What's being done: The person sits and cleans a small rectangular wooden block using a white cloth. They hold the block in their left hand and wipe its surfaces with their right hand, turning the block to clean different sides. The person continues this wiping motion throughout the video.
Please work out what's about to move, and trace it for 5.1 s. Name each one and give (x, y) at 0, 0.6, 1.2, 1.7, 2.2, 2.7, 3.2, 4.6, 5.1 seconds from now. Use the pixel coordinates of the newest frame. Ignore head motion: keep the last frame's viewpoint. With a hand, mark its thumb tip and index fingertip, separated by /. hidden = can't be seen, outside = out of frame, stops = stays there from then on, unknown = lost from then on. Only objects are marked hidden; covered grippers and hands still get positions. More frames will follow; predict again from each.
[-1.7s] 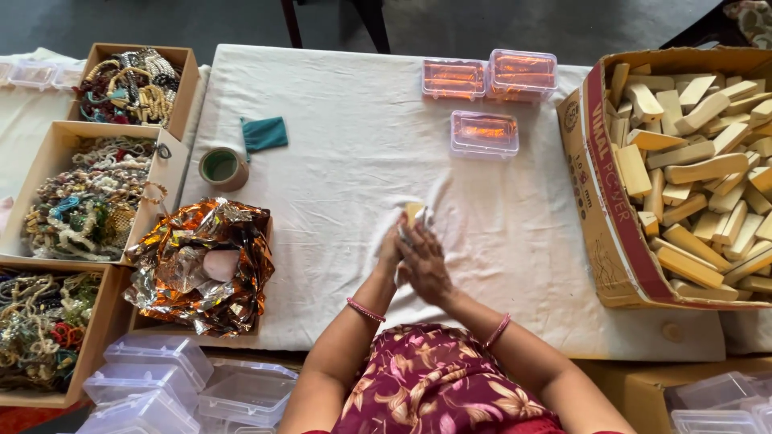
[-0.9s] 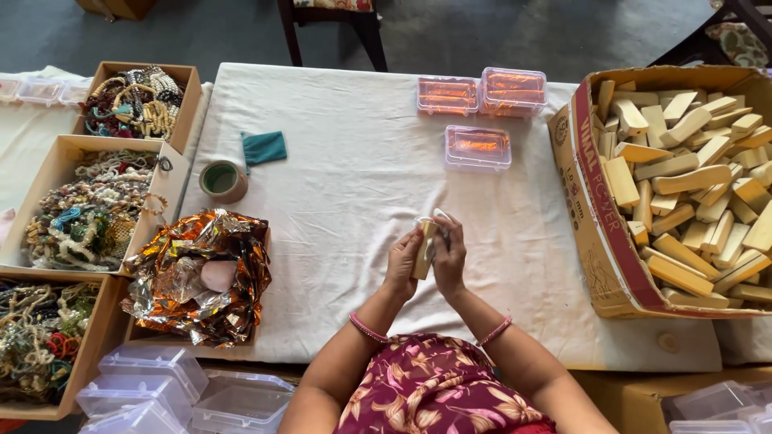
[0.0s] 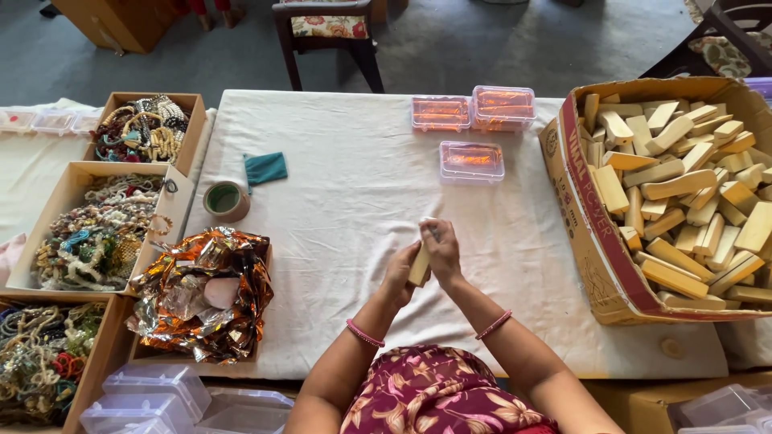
small rectangular wooden block: (421, 264) (425, 267) (418, 266) (413, 264) (423, 258) (436, 250) (407, 267) hidden hidden
white cloth: (431, 229) (442, 234) (413, 251) (425, 231) (412, 248) (420, 240) (424, 247) (401, 263) (403, 264)
left hand: (411, 242)/(425, 242) (423, 252)/(430, 238) (406, 237)/(424, 239) (406, 245)/(421, 240) (406, 243)/(424, 238) (438, 255)/(435, 236) (399, 253)/(410, 249) (397, 256)/(409, 256) (399, 258)/(411, 259)
right hand: (425, 226)/(424, 222) (431, 227)/(435, 223) (394, 263)/(392, 248) (441, 222)/(435, 213) (409, 250)/(407, 244) (427, 229)/(409, 239) (411, 267)/(411, 245) (410, 275)/(397, 263) (407, 275)/(405, 254)

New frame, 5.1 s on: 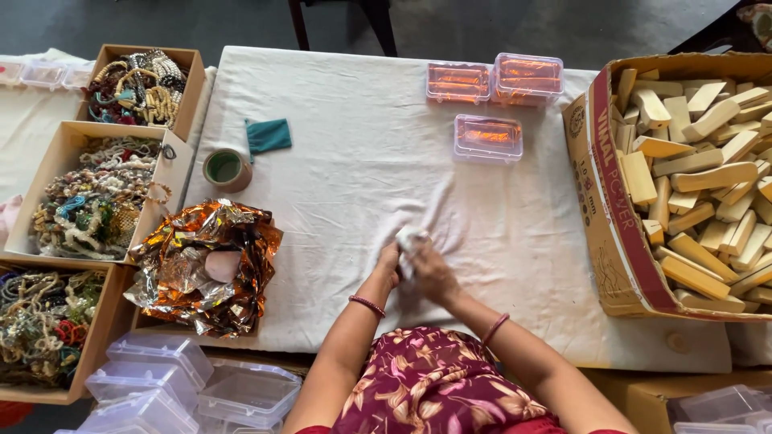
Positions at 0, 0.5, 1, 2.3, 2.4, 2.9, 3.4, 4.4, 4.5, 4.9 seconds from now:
small rectangular wooden block: hidden hidden (435, 228) (415, 246) (415, 245) (410, 246) (448, 237) (453, 215) (441, 216) (422, 208)
white cloth: (409, 242) (425, 234) (416, 241) (431, 227) (438, 221) (431, 232) (450, 234) (452, 238) (448, 232) (424, 234)
left hand: (404, 234)/(416, 235) (419, 255)/(415, 215) (415, 251)/(397, 219) (418, 261)/(397, 222) (421, 261)/(396, 221) (410, 247)/(397, 212) (443, 254)/(441, 231) (444, 227)/(444, 209) (432, 224)/(436, 208) (412, 231)/(432, 217)
right hand: (413, 255)/(411, 233) (427, 254)/(419, 242) (423, 249)/(409, 240) (428, 244)/(416, 232) (433, 239)/(429, 228) (421, 244)/(414, 229) (462, 235)/(457, 222) (471, 224)/(450, 216) (455, 242)/(455, 220) (417, 248)/(428, 219)

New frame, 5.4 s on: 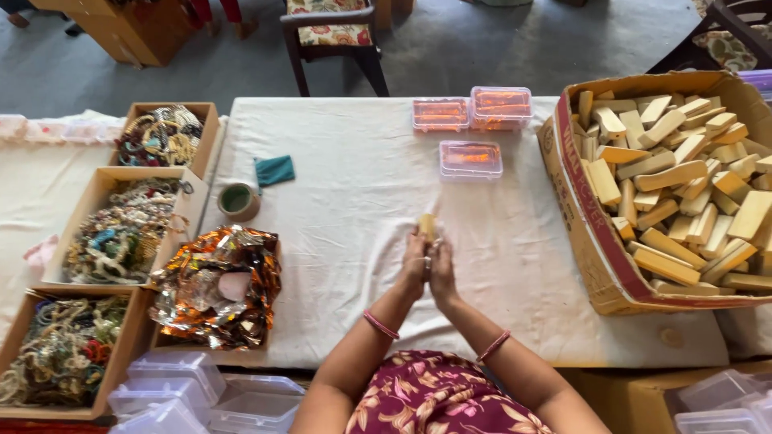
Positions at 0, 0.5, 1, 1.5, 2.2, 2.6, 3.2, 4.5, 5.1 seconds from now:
small rectangular wooden block: (426, 227) (412, 244) (419, 249) (426, 254) (429, 253) (447, 241) (447, 247) hidden (419, 260)
white cloth: (431, 248) (435, 249) (441, 250) (443, 238) (448, 235) (442, 242) (452, 243) (435, 232) (426, 227)
left hand: (427, 235)/(428, 227) (418, 243)/(394, 225) (418, 257)/(417, 250) (425, 272)/(417, 246) (423, 270)/(415, 248) (437, 265)/(441, 242) (445, 264)/(445, 236) (416, 236)/(435, 236) (413, 230)/(422, 222)
right hand: (438, 241)/(445, 229) (428, 267)/(423, 238) (439, 268)/(424, 251) (443, 257)/(436, 242) (448, 246)/(442, 233) (450, 233)/(443, 227) (441, 224)/(435, 233) (414, 252)/(413, 233) (408, 244)/(408, 224)

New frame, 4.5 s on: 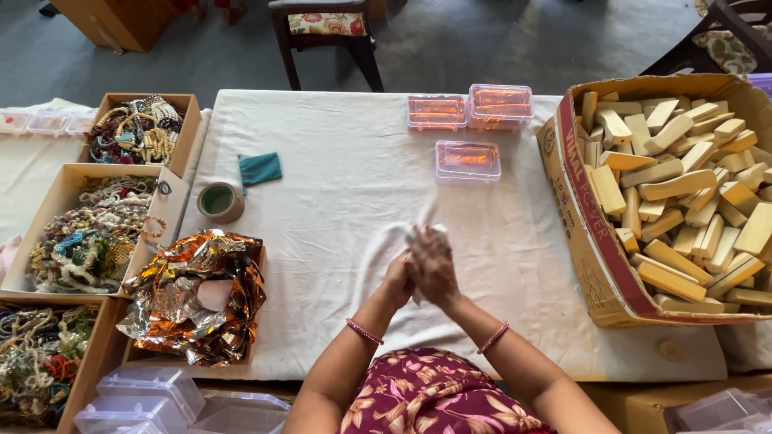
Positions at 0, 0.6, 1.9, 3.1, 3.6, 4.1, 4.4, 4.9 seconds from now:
small rectangular wooden block: hidden (410, 268) (417, 229) (416, 234) (413, 234) (410, 233) (410, 243) (409, 259)
white cloth: (426, 241) (417, 235) (400, 242) (388, 247) (411, 234) (385, 253) (406, 222) (427, 231)
left hand: (407, 243)/(427, 243) (404, 237)/(414, 228) (403, 235)/(415, 223) (392, 230)/(416, 237) (402, 240)/(422, 234) (392, 237)/(399, 229) (406, 240)/(414, 229) (403, 241)/(412, 238)
right hand: (404, 262)/(404, 242) (398, 252)/(398, 231) (396, 272)/(399, 242) (393, 274)/(392, 253) (403, 256)/(404, 235) (391, 268)/(392, 253) (400, 253)/(404, 224) (435, 232)/(433, 227)

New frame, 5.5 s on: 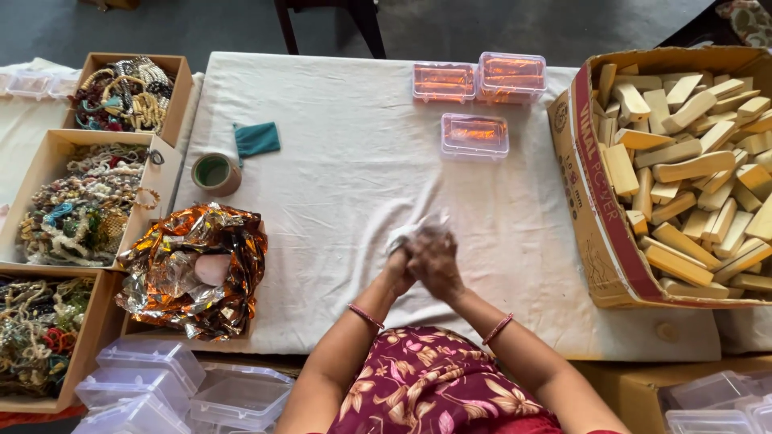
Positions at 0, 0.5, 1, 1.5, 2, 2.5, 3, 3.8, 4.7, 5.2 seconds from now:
small rectangular wooden block: (406, 245) (402, 249) (410, 243) (411, 243) (418, 242) (428, 258) (414, 260) (420, 245) (427, 244) (420, 251)
white cloth: (411, 234) (410, 233) (436, 217) (427, 220) (447, 231) (427, 234) (419, 241) (434, 225) (444, 223) (431, 238)
left hand: (413, 236)/(430, 239) (407, 250)/(390, 218) (410, 260)/(385, 223) (409, 263)/(385, 222) (417, 260)/(406, 226) (423, 248)/(435, 263) (412, 246)/(422, 257) (420, 265)/(406, 226) (419, 258)/(415, 233) (414, 241)/(419, 240)
right hand: (407, 258)/(406, 236) (414, 243)/(416, 233) (431, 230)/(435, 230) (428, 228)/(429, 224) (452, 238)/(443, 228) (437, 230)/(438, 232) (423, 249)/(423, 236) (438, 241)/(436, 226) (448, 237)/(446, 227) (428, 251)/(420, 240)

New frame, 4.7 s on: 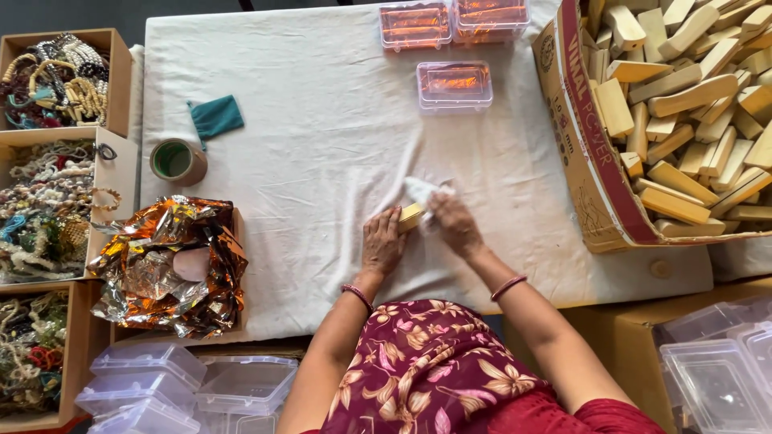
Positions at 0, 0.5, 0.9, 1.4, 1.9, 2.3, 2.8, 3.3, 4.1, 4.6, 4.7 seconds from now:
small rectangular wooden block: (410, 217) (404, 223) (400, 228) (413, 223) (397, 218) (383, 213) (392, 240) (398, 234) (399, 215) (396, 218) (381, 216)
white cloth: (426, 194) (413, 213) (405, 211) (443, 188) (400, 201) (408, 226) (383, 216) (396, 206) (507, 180) stops
left hand: (404, 232)/(397, 207) (397, 213)/(402, 210) (395, 217)/(403, 216) (410, 223)/(403, 209) (390, 234)/(381, 203) (376, 200)/(365, 196) (384, 212)/(403, 215) (394, 216)/(404, 218) (407, 233)/(396, 205) (410, 232)/(393, 215) (399, 224)/(381, 214)
right hand: (431, 207)/(429, 197) (412, 226)/(402, 216) (420, 220)/(401, 211) (456, 192)/(450, 176) (393, 233)/(394, 215) (402, 226)/(399, 219) (395, 242)/(383, 230) (412, 218)/(404, 203) (418, 228)/(411, 212) (413, 227)/(411, 208) (408, 242)/(408, 212)

